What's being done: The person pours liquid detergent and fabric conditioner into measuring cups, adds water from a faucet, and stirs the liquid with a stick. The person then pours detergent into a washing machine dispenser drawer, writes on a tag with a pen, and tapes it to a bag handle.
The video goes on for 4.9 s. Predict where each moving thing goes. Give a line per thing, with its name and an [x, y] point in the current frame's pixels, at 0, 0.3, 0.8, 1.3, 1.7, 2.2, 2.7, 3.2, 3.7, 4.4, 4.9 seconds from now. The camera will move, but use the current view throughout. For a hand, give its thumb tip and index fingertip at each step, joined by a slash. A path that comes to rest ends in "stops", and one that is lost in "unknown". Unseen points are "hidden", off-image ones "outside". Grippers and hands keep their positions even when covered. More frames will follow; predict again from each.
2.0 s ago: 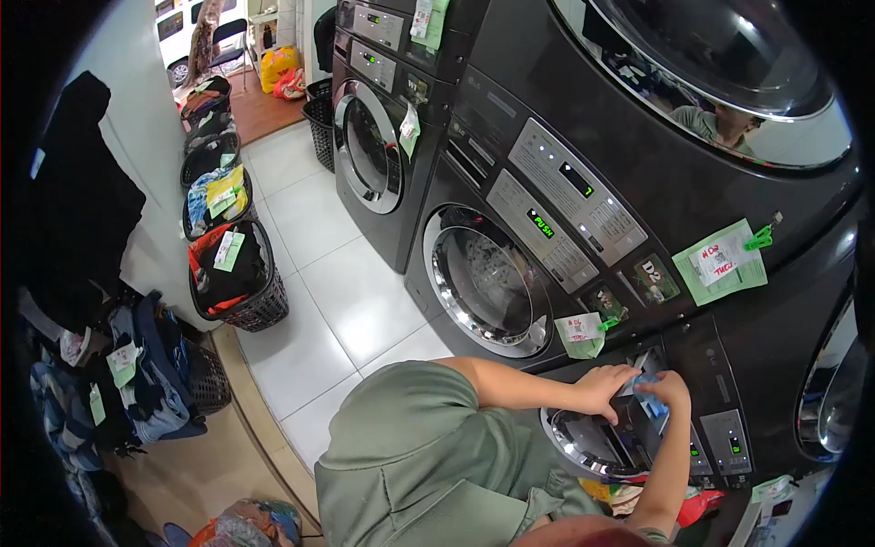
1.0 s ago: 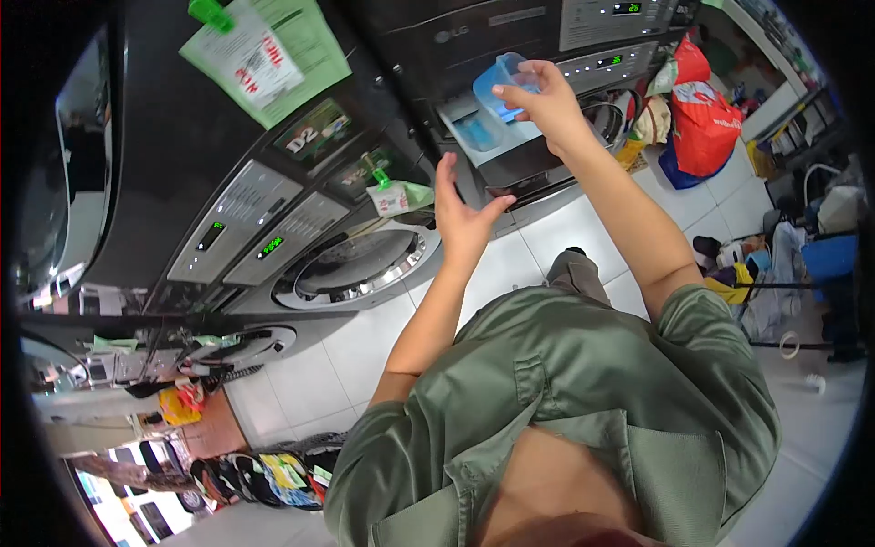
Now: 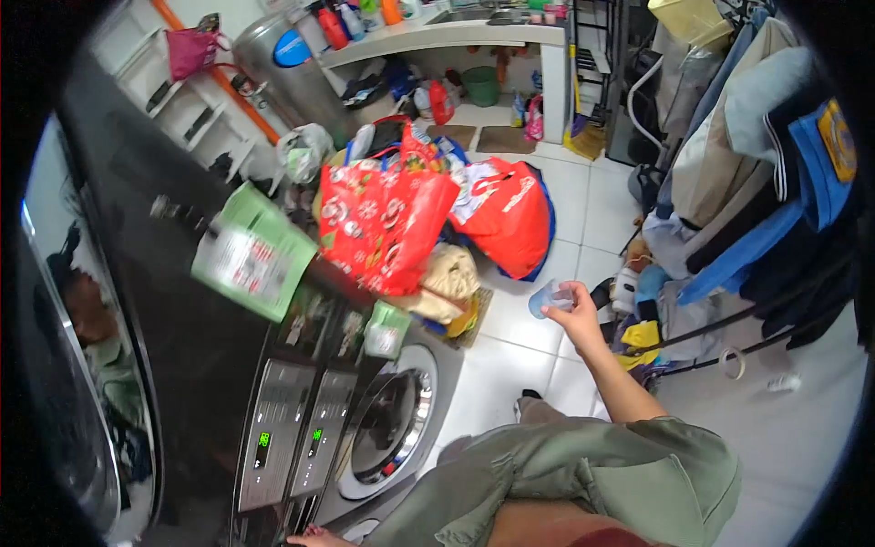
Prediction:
clear plastic measuring cup: [551, 299] [564, 217] [559, 80] [501, 11] [496, 14] hidden hidden hidden hidden hidden hidden
red Santa-print tote bag: [381, 222] [381, 222] [381, 222] [381, 222] [381, 222] [381, 222] [381, 222] [381, 222] [381, 222] [499, 277] [521, 380]
left hand: [288, 533]/[300, 525] [403, 398]/[404, 410] [490, 171]/[490, 173] [518, 207]/[522, 215] [541, 183]/[547, 190] [568, 222]/[570, 236] [581, 315]/[590, 322] [537, 427]/[537, 424] [499, 467]/[502, 471] [456, 453]/[451, 455] [497, 363]/[509, 354]
right hand: [543, 310]/[558, 286] [558, 221]/[573, 209] [554, 81]/[567, 78] [496, 14]/[506, 11] [492, 18]/[505, 14] [525, 140]/[525, 141] [528, 238]/[525, 236] [488, 302]/[490, 299] [451, 259]/[450, 274] [544, 315]/[542, 308] [530, 410]/[522, 409]

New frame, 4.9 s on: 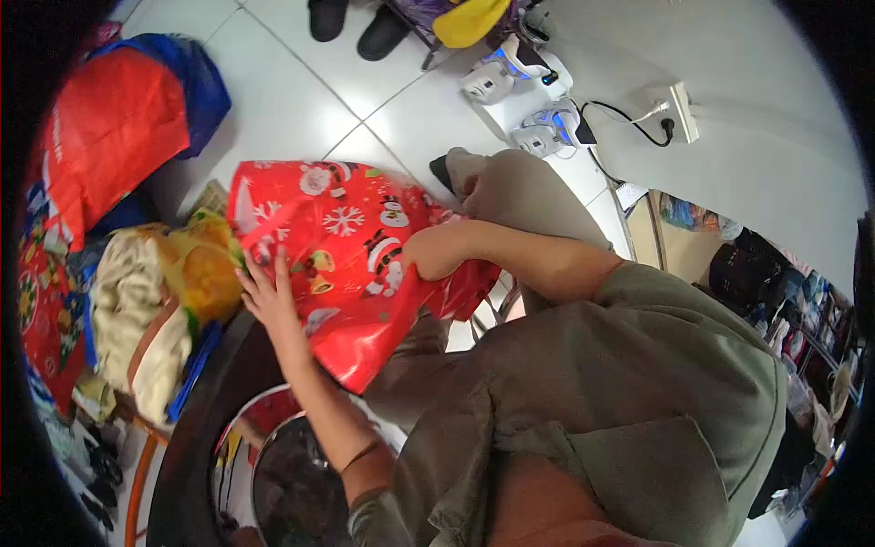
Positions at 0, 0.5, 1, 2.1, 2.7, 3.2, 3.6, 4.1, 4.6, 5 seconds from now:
red Santa-print tote bag: [349, 260] [381, 268] [361, 259] [382, 293] [345, 311] [345, 311] [345, 311] [345, 311] [373, 260] [398, 256]
purple and white pen: hidden hidden hidden hidden [440, 481] outside outside [285, 513] [631, 224] hidden
left hand: [291, 281]/[280, 250] [310, 328]/[288, 317] [397, 331]/[388, 308] [400, 356]/[399, 334] outside outside outside outside [423, 311]/[406, 293] [441, 332]/[413, 316]
right hand: [430, 269]/[418, 277] [582, 288]/[576, 271] [635, 215]/[639, 221] [635, 215]/[634, 219] [386, 517]/[370, 499] outside outside [271, 542]/[260, 543] [619, 232]/[612, 234] [634, 188]/[627, 195]

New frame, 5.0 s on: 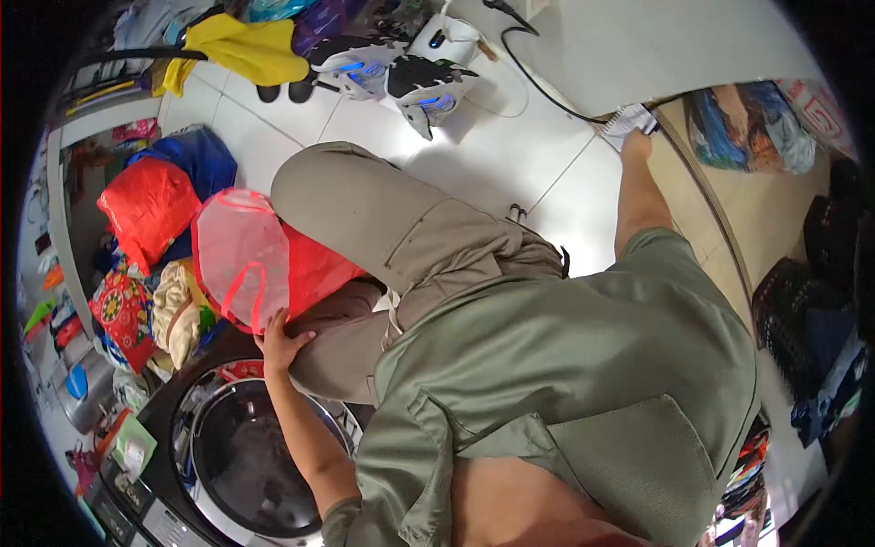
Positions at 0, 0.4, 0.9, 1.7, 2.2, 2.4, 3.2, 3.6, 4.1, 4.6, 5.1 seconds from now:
red Santa-print tote bag: [267, 263] [251, 257] [238, 277] [243, 266] [246, 255] [255, 265] [226, 282] [204, 264] [225, 234] [218, 247] [202, 264]
roll of masking tape: hidden hidden hidden hidden hidden hidden hidden hidden hidden [101, 355] [193, 307]
left hand: [304, 322]/[290, 308] [288, 305]/[285, 300] [276, 304]/[270, 293] [252, 307]/[246, 296] [248, 300]/[249, 285] [291, 297]/[288, 277] [270, 332]/[257, 320] [232, 289]/[237, 283] [238, 275]/[242, 270] [227, 289]/[221, 279] [221, 295]/[212, 292]
right hand: [633, 123]/[631, 137] [612, 139]/[620, 143] [289, 294]/[274, 284] [243, 211]/[252, 199] [254, 204]/[264, 186] [265, 227]/[244, 224] [264, 318]/[266, 314] [181, 300]/[163, 295] unknown

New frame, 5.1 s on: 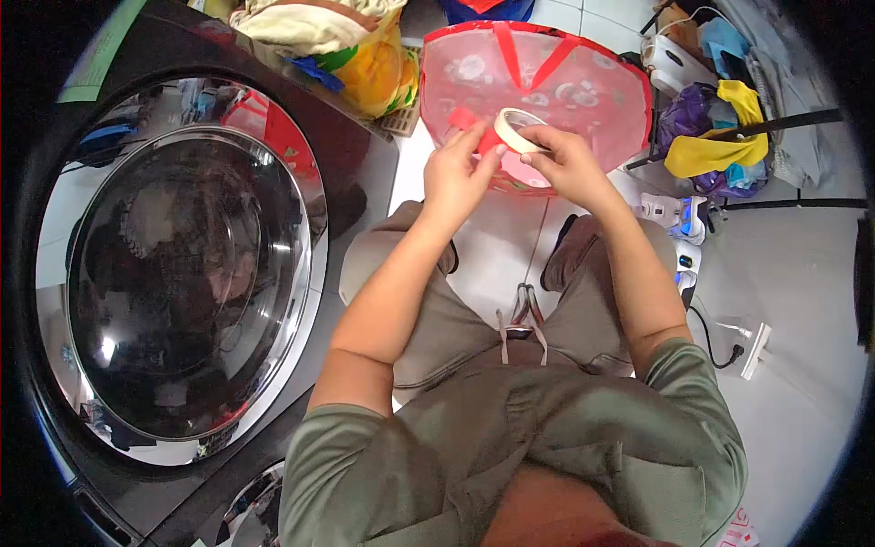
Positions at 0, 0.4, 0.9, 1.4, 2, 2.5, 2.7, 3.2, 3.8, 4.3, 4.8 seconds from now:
red Santa-print tote bag: [533, 103] [536, 96] [541, 91] [546, 90] [554, 89] [571, 86] [568, 83] [563, 79] [567, 77] stops
roll of masking tape: [522, 130] [520, 139] [524, 138] [529, 135] [545, 142] [561, 149] [541, 139] [530, 138] [539, 135] [553, 133] [540, 143]
left hand: [501, 151]/[489, 123] [497, 146]/[491, 130] [499, 152]/[497, 138] [501, 147]/[500, 132] [502, 148]/[497, 140] [511, 151]/[502, 146] [495, 145]/[486, 141] [495, 140]/[489, 135] [504, 137]/[498, 132] [499, 132]/[491, 129] [506, 149]/[498, 143]
right hand: [525, 158]/[516, 137] [515, 167]/[510, 146] [517, 169]/[512, 149] [521, 163]/[516, 147] [529, 171]/[523, 156] [540, 171]/[536, 149] [796, 166]/[795, 164] [735, 78]/[758, 70] [782, 95]/[783, 104] [538, 154]/[542, 115] [524, 150]/[523, 133]

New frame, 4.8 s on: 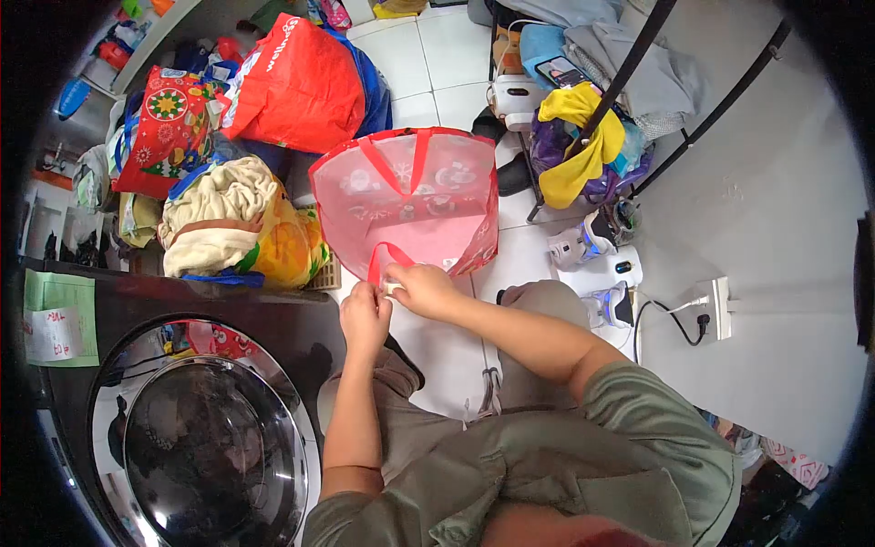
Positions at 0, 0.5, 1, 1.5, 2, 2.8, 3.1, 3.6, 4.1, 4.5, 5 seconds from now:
red Santa-print tote bag: [406, 202] [405, 199] [410, 222] [417, 305] [376, 301] [357, 306] [358, 302] [357, 299] [350, 307] stops
roll of masking tape: [396, 286] [418, 260] [443, 230] [470, 199] [387, 330] [388, 334] [395, 323] [408, 336] [377, 340] [376, 340] [393, 340]
left hand: [381, 298]/[375, 295] [383, 293]/[378, 289] [362, 310]/[362, 272] [407, 388]/[387, 353] [386, 335]/[376, 319] [374, 339]/[373, 340] [372, 342]/[371, 341] [384, 333]/[355, 315] [386, 343]/[350, 322] [383, 345]/[352, 321] [377, 345]/[352, 323]
right hand: [397, 290]/[392, 275] [392, 288]/[389, 286] [396, 298]/[394, 292] [477, 172]/[472, 169] [376, 332]/[376, 318] [385, 338]/[379, 316] [390, 329]/[388, 311] [403, 332]/[405, 319] [379, 338]/[380, 330] [383, 334]/[382, 323] [386, 341]/[388, 323]

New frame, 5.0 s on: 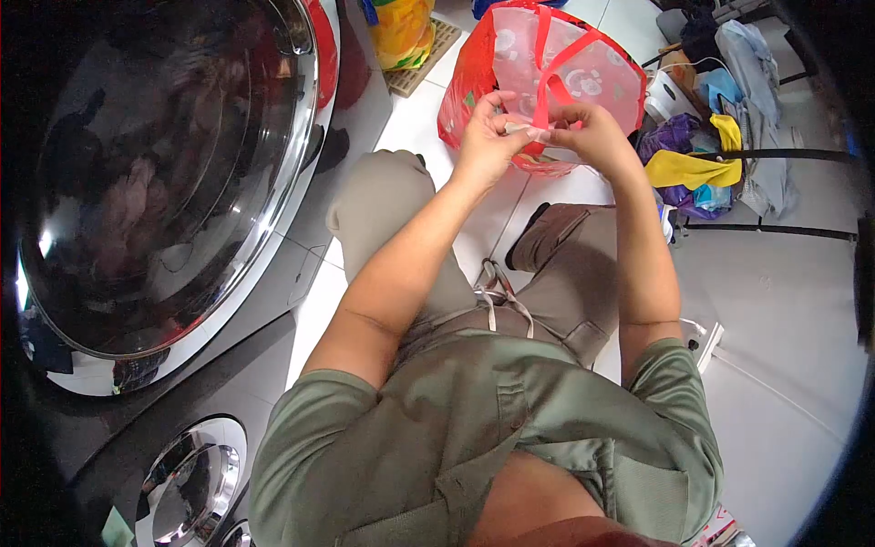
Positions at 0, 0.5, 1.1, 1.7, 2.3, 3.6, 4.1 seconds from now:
left hand: [536, 129]/[515, 96] [528, 121]/[509, 98] [528, 122]/[532, 117] [533, 128]/[543, 125] [545, 146]/[548, 132] [532, 134]/[530, 140] [529, 129]/[524, 136]
right hand: [543, 134]/[550, 124] [553, 132]/[569, 134] [553, 141]/[568, 142] [555, 141]/[570, 143] [554, 143]/[569, 142] [555, 150]/[563, 132] [562, 144]/[573, 130]

